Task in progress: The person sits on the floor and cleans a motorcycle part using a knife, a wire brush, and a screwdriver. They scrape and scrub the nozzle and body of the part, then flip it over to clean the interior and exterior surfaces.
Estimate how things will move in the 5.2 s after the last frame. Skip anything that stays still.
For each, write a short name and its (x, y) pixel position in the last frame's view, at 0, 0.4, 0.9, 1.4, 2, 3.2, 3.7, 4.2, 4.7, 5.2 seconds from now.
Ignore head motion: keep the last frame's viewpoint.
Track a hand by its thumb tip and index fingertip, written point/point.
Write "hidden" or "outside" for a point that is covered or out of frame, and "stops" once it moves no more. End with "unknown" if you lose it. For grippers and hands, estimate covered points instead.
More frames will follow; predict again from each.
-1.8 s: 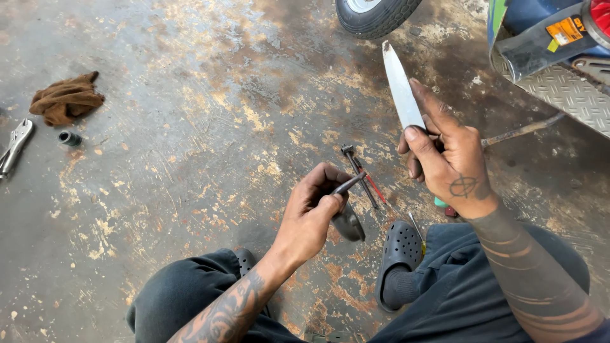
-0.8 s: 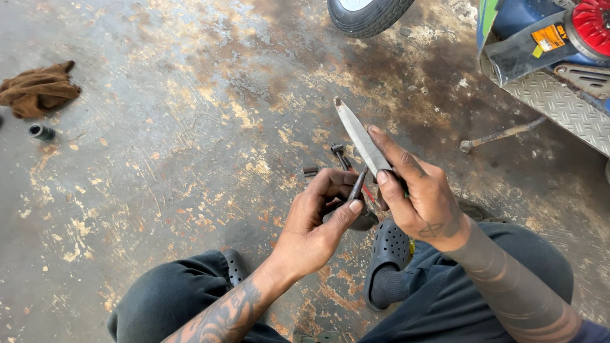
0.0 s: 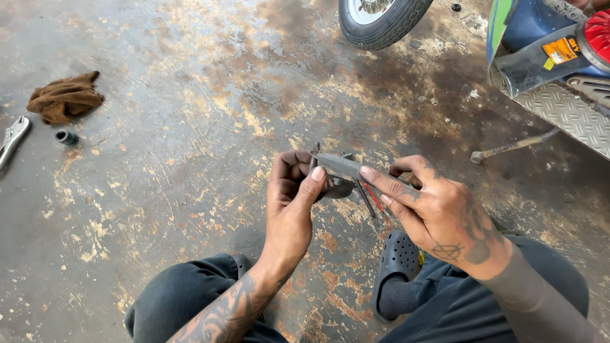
round metal motorcycle part with nozzle: (334, 187) (340, 193) (330, 195) (335, 198) (338, 201) (334, 209) (331, 211) (315, 211) (292, 223) (277, 207)
knife with teal handle: (367, 174) (365, 184) (367, 183) (367, 188) (366, 190) (368, 193) (389, 190) (447, 122) (520, 118) (482, 151)
left hand: (319, 174)/(314, 158) (322, 175)/(316, 169) (325, 172)/(317, 171) (326, 177)/(318, 173) (327, 177)/(320, 172) (331, 176)/(323, 174) (323, 175)/(316, 176) (291, 179)/(295, 183) (267, 201)/(271, 190) (258, 163)/(254, 151)
right hand: (397, 199)/(364, 175) (397, 209)/(366, 183) (393, 214)/(361, 180) (392, 216)/(362, 184) (392, 219)/(361, 186) (394, 219)/(367, 180) (403, 198)/(359, 174) (449, 132)/(434, 111) (522, 130)/(517, 102) (487, 162)/(476, 147)

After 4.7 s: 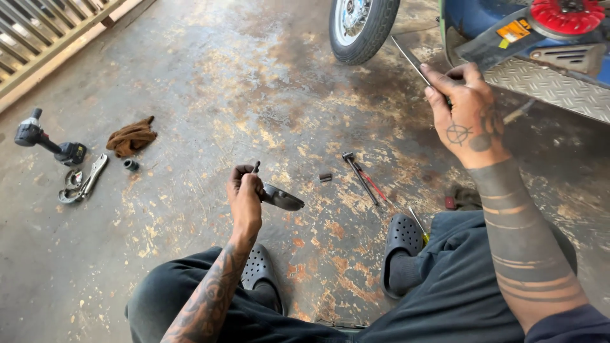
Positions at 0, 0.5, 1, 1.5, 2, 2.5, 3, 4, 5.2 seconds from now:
round metal motorcycle part with nozzle: (275, 196) (256, 178) (290, 173) (321, 200) (317, 193) (314, 182) (315, 176) (313, 166) (314, 167)
knife with teal handle: (429, 81) (424, 118) (390, 173) (424, 156) (405, 164) (352, 170) (326, 186) (322, 176) (323, 173)
left hand: (253, 178)/(256, 169) (237, 142)/(236, 135) (255, 160)/(258, 161) (281, 209)/(286, 208) (283, 200)/(291, 198) (290, 188)/(296, 188) (299, 182)/(303, 186) (308, 173)/(312, 182) (309, 175)/(314, 181)
right hand: (433, 90)/(424, 69) (429, 126)/(420, 116) (390, 174)/(384, 170) (423, 158)/(420, 150) (403, 167)/(408, 154) (353, 167)/(352, 165) (326, 183)/(329, 180) (322, 173)/(327, 171) (323, 171)/(320, 164)

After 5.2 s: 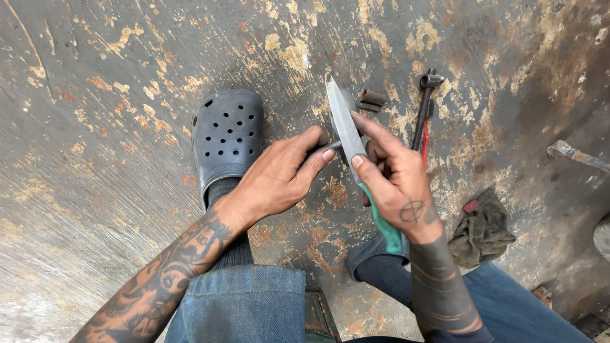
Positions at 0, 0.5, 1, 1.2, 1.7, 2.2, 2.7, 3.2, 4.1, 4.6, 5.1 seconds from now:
round metal motorcycle part with nozzle: (343, 124) (339, 129) (335, 130) (336, 131) (340, 130) (330, 142) (373, 142) (551, 236) (447, 126) (387, 131) (377, 121)
knife with teal handle: (358, 162) (360, 164) (356, 167) (358, 166) (386, 160) (402, 195) (543, 210) outside (476, 141) (395, 147) (389, 129)
left hand: (327, 154)/(325, 159) (328, 156)/(321, 162) (326, 156)/(321, 161) (327, 157)/(320, 163) (314, 153)/(304, 165) (296, 146)/(279, 174) (347, 123)/(326, 138) outside/(537, 207) (445, 169)/(408, 175) (385, 160)/(360, 175) (380, 157)/(357, 172)
right hand: (362, 156)/(358, 116) (361, 167)/(355, 121) (358, 172)/(352, 127) (361, 171)/(355, 126) (390, 153)/(396, 121) (405, 191)/(411, 166) (559, 204)/(572, 174) outside (473, 166)/(486, 126) (400, 153)/(389, 140) (395, 141)/(391, 131)

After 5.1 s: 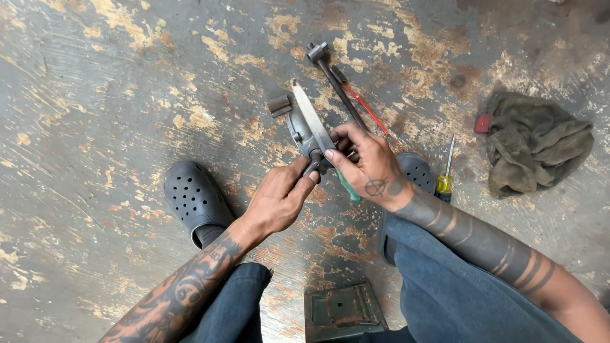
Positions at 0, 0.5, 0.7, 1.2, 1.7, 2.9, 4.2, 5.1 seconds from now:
knife with teal handle: (324, 141) (325, 151) (329, 158) (344, 169) (328, 156) (419, 124) (399, 106) (404, 109)
red-handled wire brush: (361, 102) (361, 102) (361, 102) (361, 102) (361, 102) (361, 102) (361, 102) (360, 136)
left hand: (315, 170)/(311, 184) (311, 166)/(309, 179) (307, 160)/(307, 173) (310, 166)/(311, 175) (306, 165)/(307, 172) (310, 168)/(304, 152) (303, 162)/(308, 145) (291, 148)/(291, 140)
right hand: (331, 149)/(330, 140) (348, 166)/(328, 140) (350, 177)/(330, 154) (354, 177)/(332, 154) (354, 170)/(329, 149) (413, 119)/(418, 96) (398, 109)/(401, 83) (377, 157)/(366, 143)

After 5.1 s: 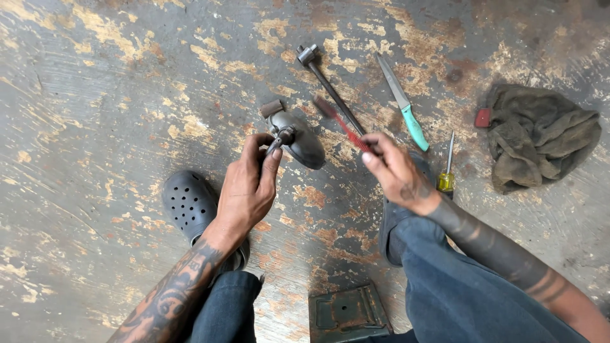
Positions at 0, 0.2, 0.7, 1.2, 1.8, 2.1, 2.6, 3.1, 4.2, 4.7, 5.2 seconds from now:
round metal motorcycle part with nozzle: (295, 138) (297, 140) (295, 143) (296, 152) (303, 153) (298, 146) (301, 151) (300, 237) outside outside outside
red-handled wire brush: (351, 134) (324, 154) (317, 151) (314, 148) (305, 139) (344, 147) (345, 106) (489, 137) hidden hidden outside
left hand: (276, 150)/(277, 142) (277, 150)/(278, 146) (283, 155)/(280, 155) (288, 168)/(286, 170) (299, 178)/(293, 183) (293, 172)/(294, 167) (299, 175)/(298, 171) (296, 224)/(298, 217) unknown
right hand: (370, 155)/(359, 142) (360, 173)/(338, 149) (352, 176)/(330, 157) (353, 182)/(333, 161) (334, 161)/(313, 141) (386, 173)/(358, 155) (370, 125)/(343, 100) (502, 166)/(493, 103) outside outside outside

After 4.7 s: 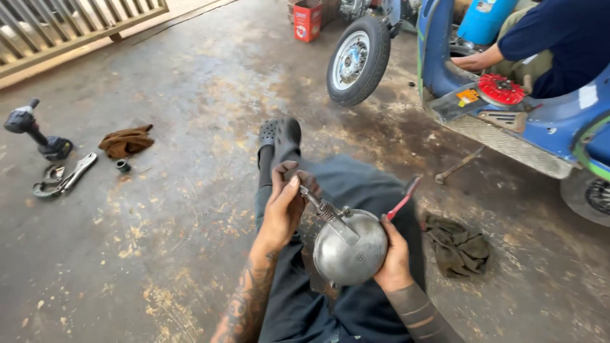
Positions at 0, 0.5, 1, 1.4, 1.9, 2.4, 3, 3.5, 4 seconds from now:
round metal motorcycle part with nozzle: (347, 242) (310, 251) (290, 267) stops
red-handled wire brush: (398, 205) (372, 238) (332, 237) (321, 245) (319, 242) (332, 233) (323, 254) (323, 243) (340, 238)
left hand: (296, 181)/(299, 165) (304, 223)/(296, 200) (302, 258)/(295, 242) (303, 258)/(296, 242) (304, 258)/(297, 241) (303, 258)/(297, 240) (304, 259)/(297, 241) (302, 257)/(296, 239) (304, 240)/(299, 246)
right hand: (385, 221)/(367, 219) (362, 247)/(347, 247) (341, 242)/(333, 238) (328, 247)/(323, 244) (328, 243)/(327, 242) (337, 233)/(333, 234) (332, 251)/(334, 252) (331, 246)/(334, 247) (345, 240)/(343, 243)

